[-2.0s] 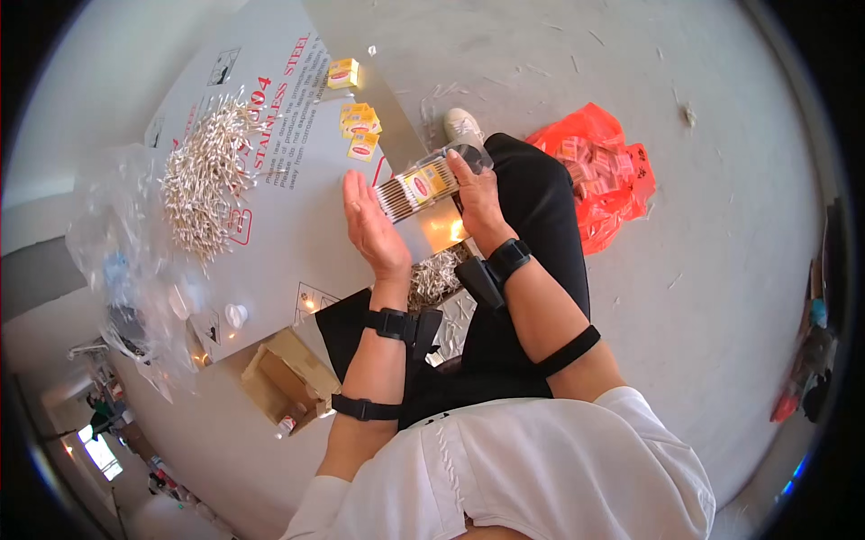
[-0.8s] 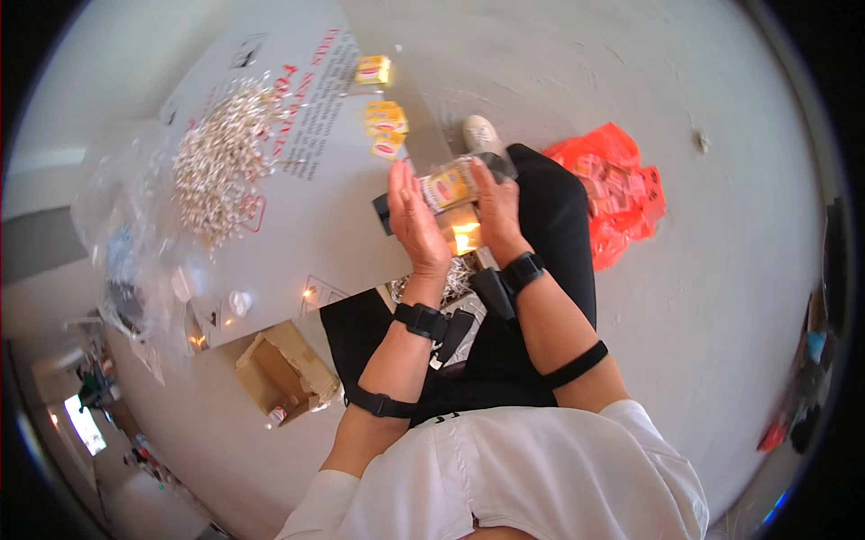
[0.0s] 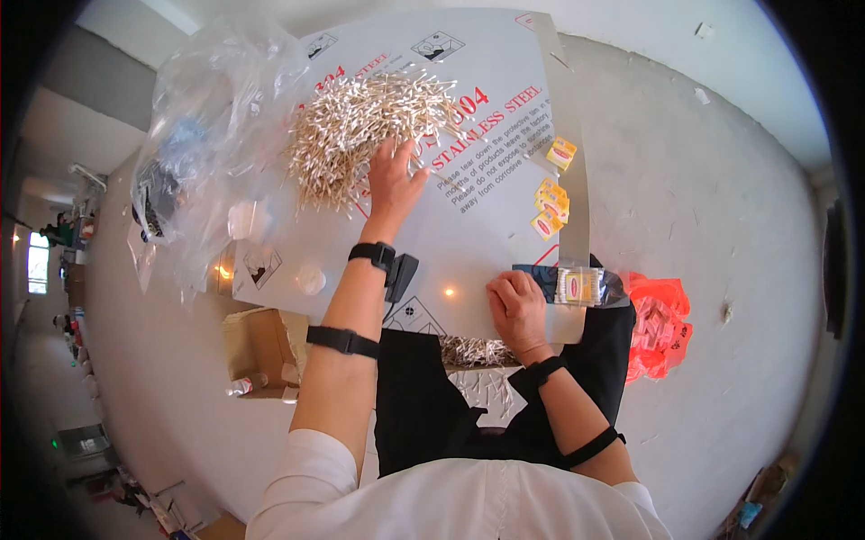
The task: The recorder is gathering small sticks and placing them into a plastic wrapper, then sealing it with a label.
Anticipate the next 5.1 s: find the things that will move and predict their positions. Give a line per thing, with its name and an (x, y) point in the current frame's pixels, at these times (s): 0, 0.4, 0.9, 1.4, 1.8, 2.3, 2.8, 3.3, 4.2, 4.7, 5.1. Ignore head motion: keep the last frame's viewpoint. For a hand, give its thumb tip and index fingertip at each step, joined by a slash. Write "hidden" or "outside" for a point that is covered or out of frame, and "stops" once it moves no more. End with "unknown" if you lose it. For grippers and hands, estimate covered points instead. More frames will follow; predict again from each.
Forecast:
left hand: (424, 169)/(413, 142) (426, 160)/(413, 136) (422, 212)/(420, 192) (434, 190)/(425, 175) (423, 245)/(424, 224) (429, 283)/(429, 254) (444, 293)/(440, 262) (447, 274)/(440, 254) (463, 234)/(461, 233) (471, 337)/(468, 333) (446, 261)/(425, 242)
right hand: (494, 293)/(495, 288) (497, 293)/(499, 289) (499, 290)/(501, 287) (495, 291)/(496, 286) (490, 288)/(496, 285) (465, 267)/(479, 256) (492, 276)/(494, 273) (503, 282)/(502, 272) (500, 286)/(503, 282) (499, 283)/(500, 276) (496, 285)/(494, 271)

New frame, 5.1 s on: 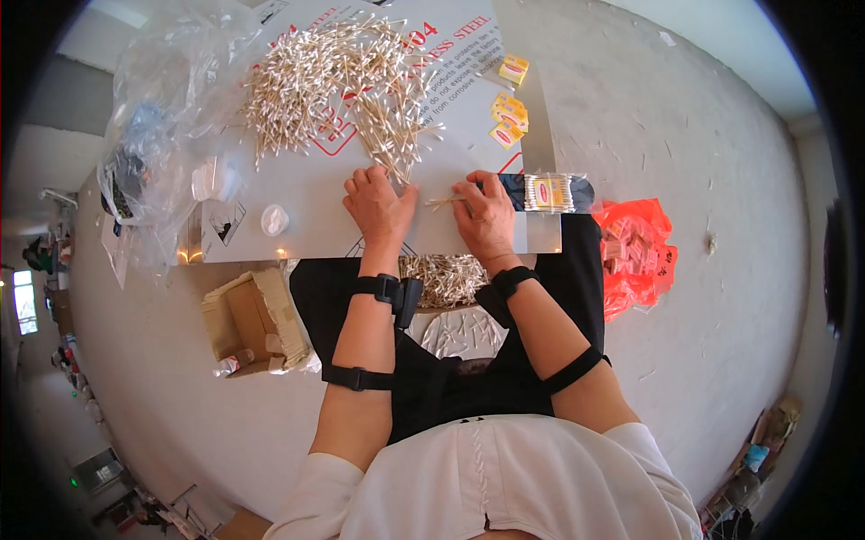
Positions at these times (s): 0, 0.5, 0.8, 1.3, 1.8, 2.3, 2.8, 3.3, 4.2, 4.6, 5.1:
left hand: (408, 188)/(384, 171) (419, 193)/(420, 184) (409, 183)/(420, 156) (414, 179)/(412, 174) (445, 171)/(438, 167) (425, 208)/(425, 204) (392, 180)/(389, 173) (403, 181)/(399, 175) (404, 184)/(400, 183) (406, 216)/(401, 207) (432, 195)/(426, 179)

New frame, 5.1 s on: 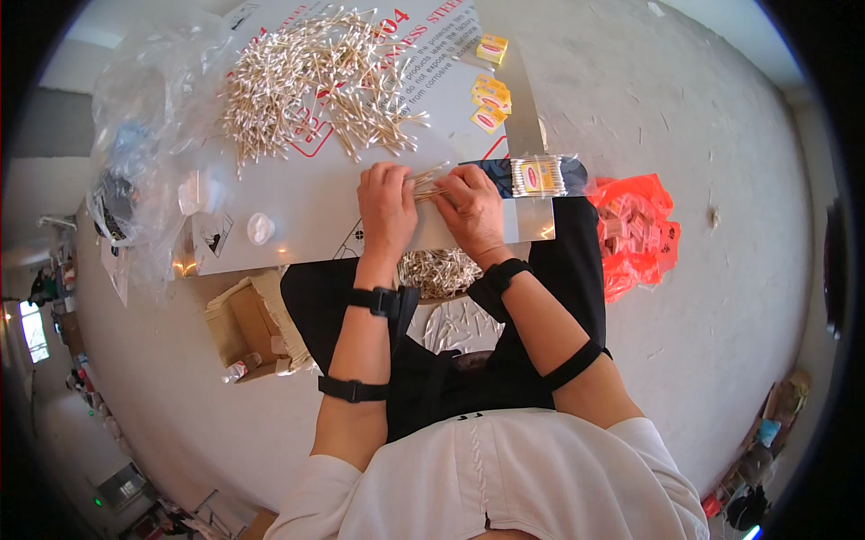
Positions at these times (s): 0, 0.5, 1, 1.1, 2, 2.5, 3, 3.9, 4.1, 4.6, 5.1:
row of cotton swabs: (427, 186) (447, 183) (439, 188) (443, 188) (445, 182) (445, 185) (456, 192) (445, 189) stops
left hand: (418, 187)/(410, 172) (446, 208)/(429, 160) unknown
right hand: (442, 195)/(443, 184) (475, 179)/(475, 161) (467, 163)/(466, 144) (467, 162)/(466, 143) (494, 164)/(481, 147) (475, 153)/(467, 136) (495, 157)/(481, 141) (484, 165)/(475, 150) (478, 166)/(470, 151) stops

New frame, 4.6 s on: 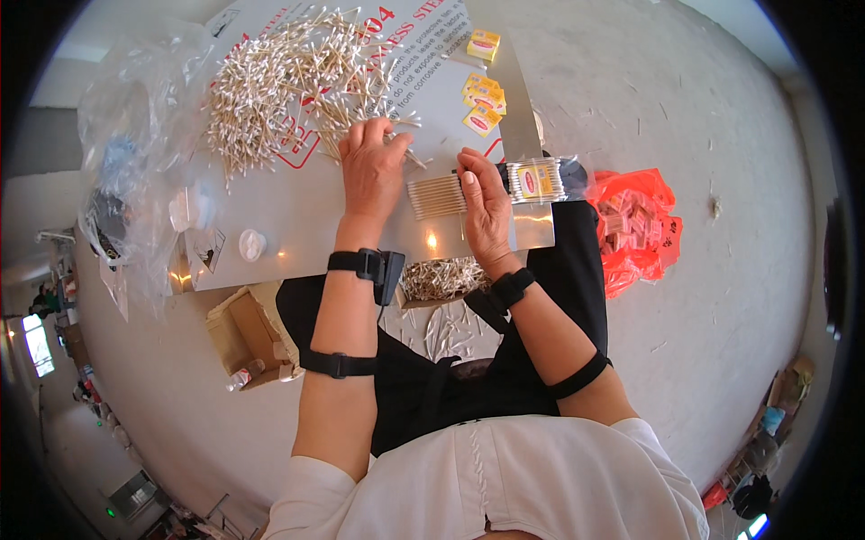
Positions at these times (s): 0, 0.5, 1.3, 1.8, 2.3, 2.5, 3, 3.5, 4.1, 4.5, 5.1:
left hand: (397, 154)/(402, 141) (411, 148)/(409, 144) (398, 168)/(396, 151) (375, 156)/(384, 133) (444, 198)/(409, 151) (437, 204)/(414, 160) (383, 168)/(386, 137) (372, 205)/(366, 179) (415, 225)/(399, 190) (424, 234)/(402, 192) (464, 231)/(432, 175)
right hand: (466, 173)/(462, 158) (462, 173)/(460, 158) (475, 169)/(466, 152) (459, 151)/(449, 133) (470, 152)/(457, 135) (472, 154)/(461, 134) (466, 156)/(456, 138) (485, 186)/(480, 170) (486, 223)/(480, 209) (482, 223)/(477, 209) (476, 211)/(471, 200)

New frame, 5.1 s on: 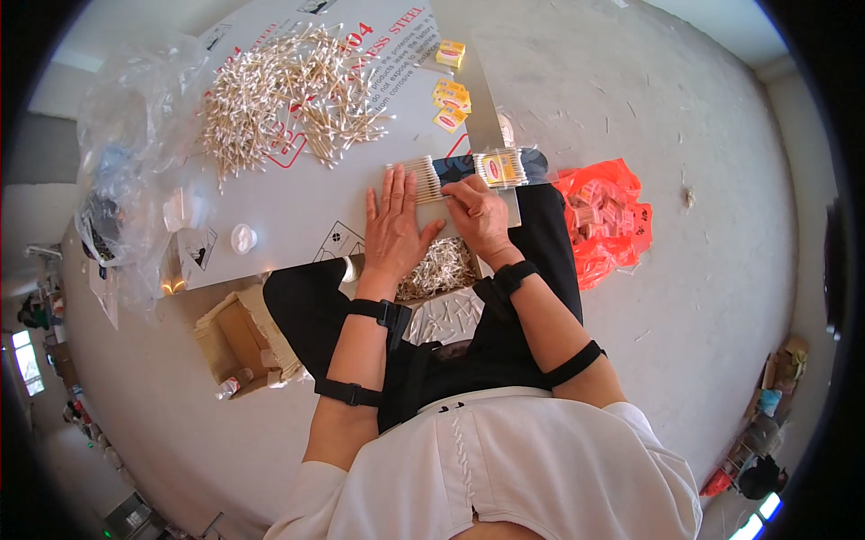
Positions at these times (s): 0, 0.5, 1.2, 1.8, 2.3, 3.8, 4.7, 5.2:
dark flat guide strip: (468, 167) (468, 167) (468, 167) (468, 167) (468, 167) (445, 174) (468, 172) (476, 166)
row of cotton swabs: (420, 181) (421, 184) (421, 184) (420, 184) (420, 185) (422, 191) (429, 183) (467, 173)
right hand: (450, 201)/(445, 191) (449, 200)/(445, 194) (445, 193)/(442, 179) (444, 187)/(440, 175) (442, 186)/(440, 179) (443, 208)/(436, 177) (485, 204)/(505, 148) (487, 202)/(503, 151)

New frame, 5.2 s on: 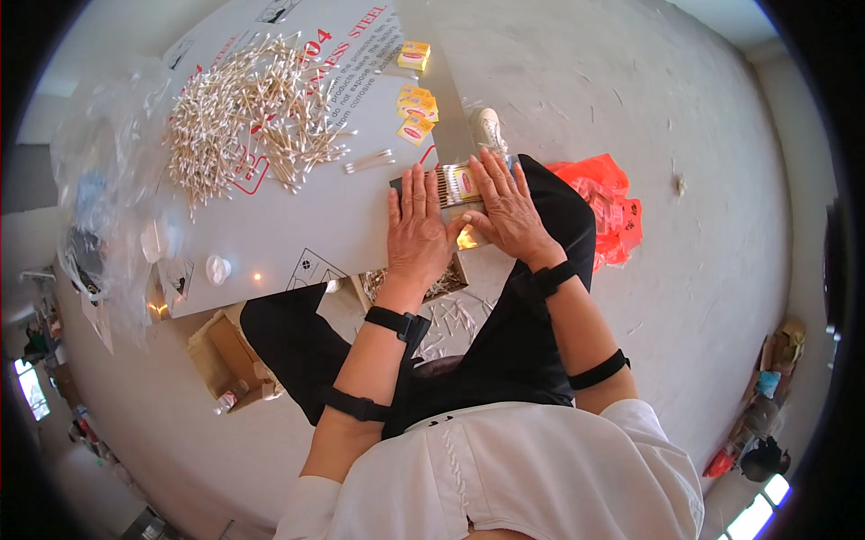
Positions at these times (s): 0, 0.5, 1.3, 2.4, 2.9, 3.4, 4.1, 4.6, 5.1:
clear plastic swab wrapper with yellow label: (469, 182) (471, 182) (467, 186) (481, 181) (494, 176) (483, 181) (497, 181) stops
dark flat guide strip: (441, 186) (455, 184) (464, 178) (436, 182) (431, 188) (423, 187) (368, 188) stops
small bunch of cotton swabs: (369, 162) (369, 162) (369, 162) (369, 162) (369, 162) (369, 162) (378, 159) (370, 212) (369, 210)
left hand: (461, 218)/(429, 172) (435, 201)/(401, 164) (428, 174)/(412, 143) (475, 179)/(442, 140) (502, 179)/(472, 138) (469, 166)/(439, 142) (368, 174)/(362, 161) (332, 175)/(318, 165) (347, 199)/(343, 194)
right hand: (460, 216)/(475, 159) (499, 176)/(524, 148) (489, 162)/(482, 161) (493, 169)/(488, 165) (501, 167)/(495, 161) (503, 162)/(498, 161) (404, 180)/(404, 160) (390, 209)/(390, 203) (389, 207)/(389, 202)

